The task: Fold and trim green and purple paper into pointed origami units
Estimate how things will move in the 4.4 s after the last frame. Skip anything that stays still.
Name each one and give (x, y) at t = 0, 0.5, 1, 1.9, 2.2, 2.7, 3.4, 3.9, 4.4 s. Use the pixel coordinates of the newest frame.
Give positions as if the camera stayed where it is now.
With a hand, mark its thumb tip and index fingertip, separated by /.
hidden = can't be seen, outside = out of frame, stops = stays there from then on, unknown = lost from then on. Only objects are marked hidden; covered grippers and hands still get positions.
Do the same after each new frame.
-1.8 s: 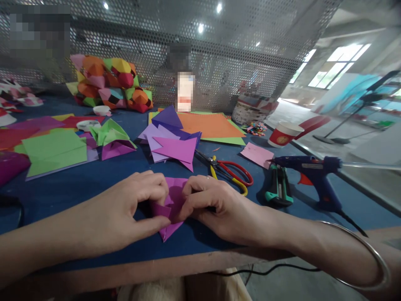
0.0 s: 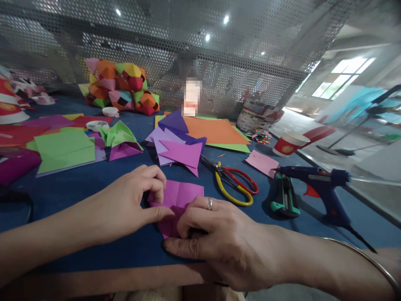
magenta origami paper: (175, 207) (175, 207) (174, 206) (179, 212) (178, 211) (179, 210) (178, 215) (180, 212) (180, 211)
red and yellow scissors: (228, 178) (228, 178) (228, 178) (219, 173) (224, 174) (216, 210) (198, 204) (217, 187) (224, 184)
left hand: (172, 209)/(151, 211) (171, 214)/(146, 200) (158, 196)/(146, 181) (149, 207)/(168, 231) (167, 217)/(167, 232) (167, 214)/(168, 228) (166, 214)/(165, 235) (169, 217)/(167, 232) (169, 218)/(168, 229)
right hand: (189, 255)/(163, 252) (189, 258)/(163, 253) (190, 257)/(164, 253) (221, 186)/(217, 177) (221, 184)/(221, 169) (198, 192)/(208, 183) (182, 181)/(186, 184) (200, 172)/(207, 172) (206, 171)/(214, 172)

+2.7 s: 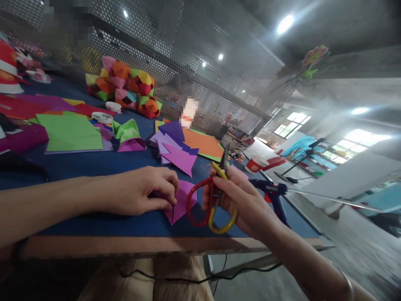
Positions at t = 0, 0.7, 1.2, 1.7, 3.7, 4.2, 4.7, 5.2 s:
red and yellow scissors: (216, 192) (201, 190) (211, 183) (216, 182) (143, 176) (137, 163) (129, 195) (158, 205)
right hand: (206, 179)/(207, 178) (188, 175)/(191, 177) (198, 172)/(204, 172) (201, 172)/(209, 173) (130, 188)/(133, 190) (133, 173)/(134, 174) (129, 192)/(134, 199) (130, 241)/(147, 247)

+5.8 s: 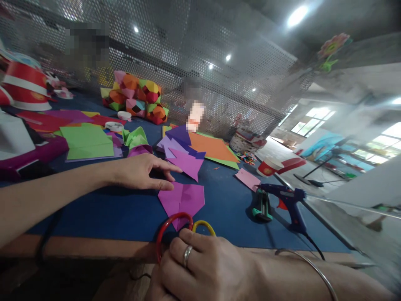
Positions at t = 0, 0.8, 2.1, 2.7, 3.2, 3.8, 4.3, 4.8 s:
magenta origami paper: (182, 201) (175, 195) (183, 203) (181, 202) (190, 186) (190, 203) (187, 196) (183, 198)
red and yellow scissors: (185, 229) (201, 215) (232, 186) stops
left hand: (172, 188)/(181, 176) (182, 205)/(183, 183) (183, 203)/(184, 182) (180, 204)/(187, 178) (190, 198)/(185, 194) unknown
right hand: (149, 277)/(164, 270) (185, 217)/(182, 225) (216, 172)/(219, 168) (195, 187)/(186, 174) (203, 185)/(187, 183) (199, 219)/(193, 225) (188, 207)/(195, 216) (187, 204)/(195, 212)

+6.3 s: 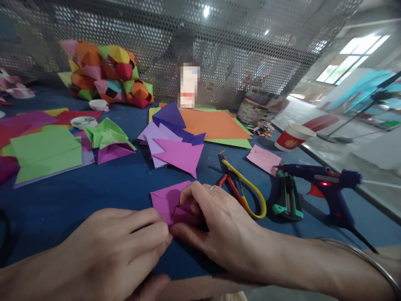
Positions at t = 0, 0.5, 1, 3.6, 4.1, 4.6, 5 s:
magenta origami paper: (172, 204) (174, 207) hidden (168, 203) (164, 217) (177, 212) (185, 208)
red and yellow scissors: (238, 182) (238, 182) (232, 182) (171, 220) (187, 215) (230, 195) (242, 191)
left hand: (170, 252)/(160, 264) (152, 249)/(158, 262) unknown
right hand: (175, 221)/(183, 211) (175, 225)/(185, 203) (220, 183)/(224, 181) (156, 200)/(156, 215) (165, 209)/(172, 220) (202, 194)/(212, 182) (240, 186)/(237, 178)

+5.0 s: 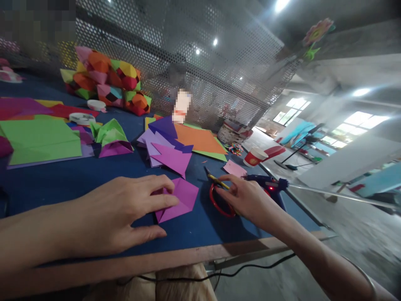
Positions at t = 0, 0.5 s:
left hand: (161, 221)/(178, 209) (148, 204)/(169, 216)
right hand: (218, 187)/(216, 182) (196, 186)/(179, 193)

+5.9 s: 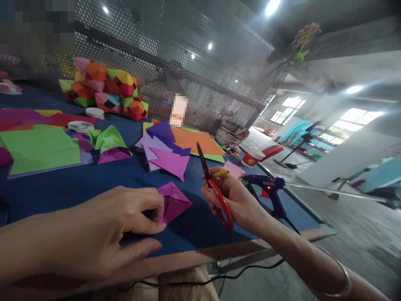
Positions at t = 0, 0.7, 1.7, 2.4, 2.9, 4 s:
magenta origami paper: (174, 201) (172, 202) (174, 214) (179, 211) stops
red and yellow scissors: (214, 186) hidden (232, 204) stops
left hand: (158, 237)/(161, 246) (162, 232)/(159, 248) (180, 209)/(165, 211) (186, 209)/(161, 216) (184, 210)/(161, 216) (182, 208)/(163, 214)
right hand: (194, 191)/(202, 181) (178, 184)/(159, 191) (188, 210)/(187, 208) (192, 214)/(194, 208) (190, 214)/(190, 204) (187, 222)/(191, 205)

